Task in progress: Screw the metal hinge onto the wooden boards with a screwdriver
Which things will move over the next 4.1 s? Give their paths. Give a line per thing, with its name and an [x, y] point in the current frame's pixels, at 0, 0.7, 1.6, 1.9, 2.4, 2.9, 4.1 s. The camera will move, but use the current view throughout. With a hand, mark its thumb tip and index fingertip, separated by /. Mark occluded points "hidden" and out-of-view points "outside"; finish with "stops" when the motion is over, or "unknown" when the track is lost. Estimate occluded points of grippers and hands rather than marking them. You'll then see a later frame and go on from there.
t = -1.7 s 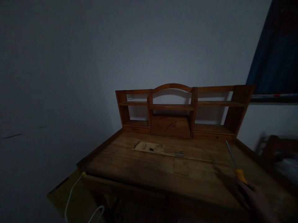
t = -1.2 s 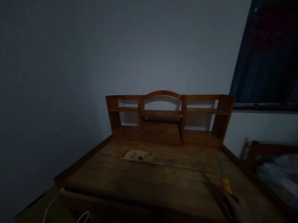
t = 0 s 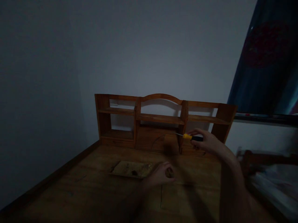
yellow and black screwdriver: [187, 136] [194, 150] [176, 152] [176, 153] [175, 153] stops
right hand: [192, 137]/[192, 134] [194, 148]/[198, 139] [173, 144]/[176, 140] [174, 145]/[175, 140] [177, 146]/[174, 141] [175, 146]/[175, 141] [171, 143]/[173, 141]

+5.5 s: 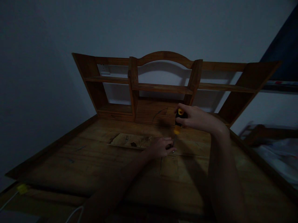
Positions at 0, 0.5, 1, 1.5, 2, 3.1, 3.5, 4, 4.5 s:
right hand: [177, 119]/[177, 115] [177, 118]/[175, 115] [176, 118]/[174, 115] [176, 118]/[176, 115] [175, 119]/[173, 111] [178, 118]/[172, 110] [176, 116]/[179, 113] [181, 118]/[176, 114] [179, 118]/[176, 115]

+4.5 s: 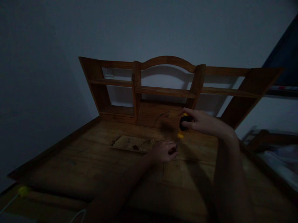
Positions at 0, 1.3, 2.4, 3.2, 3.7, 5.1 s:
right hand: [183, 122]/[179, 118] [181, 121]/[184, 119] [177, 120]/[182, 120] [181, 122]/[177, 118] stops

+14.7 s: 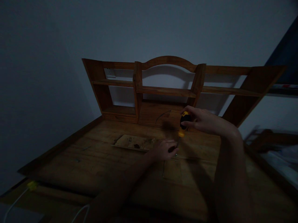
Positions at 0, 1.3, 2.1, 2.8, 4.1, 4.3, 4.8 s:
right hand: [183, 123]/[184, 117] [183, 121]/[182, 115] [181, 122]/[180, 114] [182, 122]/[179, 112] [181, 122]/[185, 118] [182, 123]/[184, 118] [181, 122]/[182, 117]

